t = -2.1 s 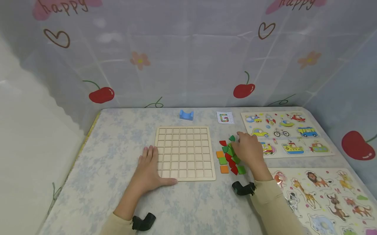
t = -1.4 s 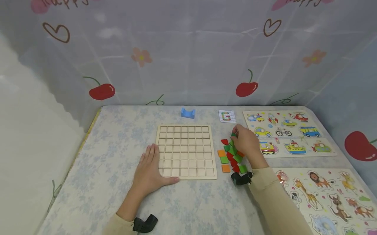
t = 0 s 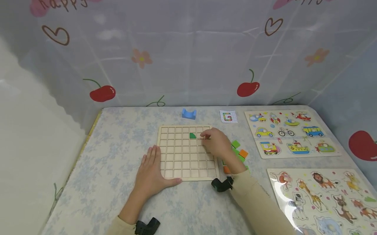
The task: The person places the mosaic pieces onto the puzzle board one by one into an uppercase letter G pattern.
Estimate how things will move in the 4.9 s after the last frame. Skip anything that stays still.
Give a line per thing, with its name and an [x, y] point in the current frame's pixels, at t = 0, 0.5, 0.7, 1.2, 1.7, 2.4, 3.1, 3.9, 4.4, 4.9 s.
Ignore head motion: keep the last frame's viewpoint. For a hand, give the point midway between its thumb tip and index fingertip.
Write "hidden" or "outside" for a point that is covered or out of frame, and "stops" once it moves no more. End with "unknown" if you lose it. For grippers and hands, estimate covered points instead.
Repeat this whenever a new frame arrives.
orange square tile: [243, 153] [243, 153] [243, 153] [243, 152] [223, 139] [186, 133] stops
light green square tile: [236, 144] [236, 144] [236, 144] [236, 144] [236, 144] [236, 144] [236, 144] [236, 144] [234, 142] [222, 134]
right hand: [203, 139] [242, 148] [244, 152] [243, 152] [224, 139] [187, 133] [188, 135] [237, 145] [235, 143] [224, 133]

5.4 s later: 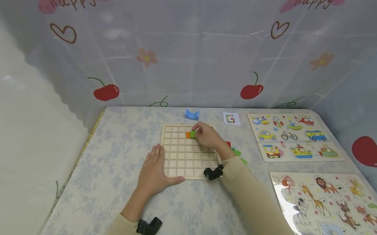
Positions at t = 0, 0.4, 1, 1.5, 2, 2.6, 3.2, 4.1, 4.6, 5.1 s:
light green square tile: [193, 134] [183, 133] stops
dark green quarter-circle tile: [233, 149] [233, 149] [233, 149] [233, 149] [232, 150] [231, 150] [234, 146] [239, 142] [239, 143] [223, 136]
right hand: [195, 132] [183, 131] [182, 135] [187, 136] [222, 143] [230, 151] [232, 147] [238, 145] [239, 145] [223, 138]

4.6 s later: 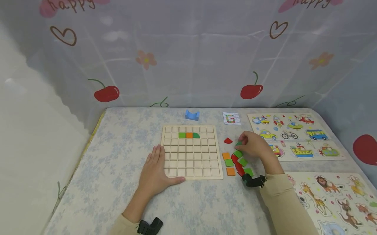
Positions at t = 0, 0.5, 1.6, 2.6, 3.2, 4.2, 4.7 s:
dark green quarter-circle tile: [239, 143] [223, 136] [174, 135] stops
right hand: [239, 145] [224, 138] [177, 134] [180, 134] [177, 135] [227, 147] [239, 153]

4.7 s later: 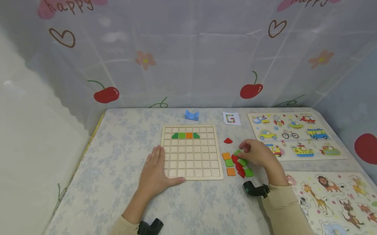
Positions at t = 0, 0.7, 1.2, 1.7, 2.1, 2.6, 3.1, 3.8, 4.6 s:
light green square tile: [238, 153] [238, 150] [219, 142] [197, 141] [182, 141] [174, 140] stops
right hand: [240, 153] [238, 149] [221, 141] [198, 140] [183, 141] [175, 140] [174, 141] [199, 147] [228, 156]

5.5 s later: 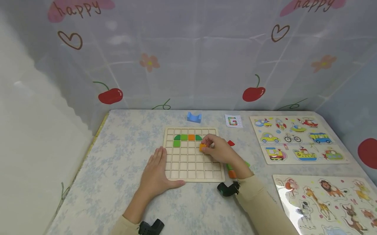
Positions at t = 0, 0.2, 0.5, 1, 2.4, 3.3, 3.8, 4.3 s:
orange square tile: [203, 148] [192, 148] [181, 149] [177, 149] stops
light green square tile: [230, 166] [230, 166] [230, 166] [230, 166] [230, 166] [228, 159] [194, 157] [176, 156]
right hand: [203, 147] [192, 147] [181, 149] [177, 149] [225, 160] [228, 160] [195, 158] [177, 157]

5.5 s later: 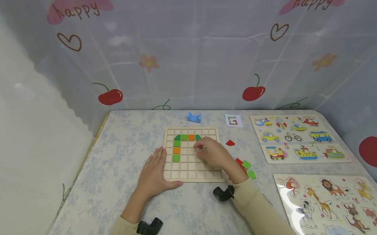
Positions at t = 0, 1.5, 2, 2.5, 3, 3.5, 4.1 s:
red quarter-circle tile: [230, 143] [224, 143] [194, 157] [177, 164] stops
right hand: [197, 151] [223, 145] [194, 159] [177, 166] [175, 167] [177, 168] [206, 163]

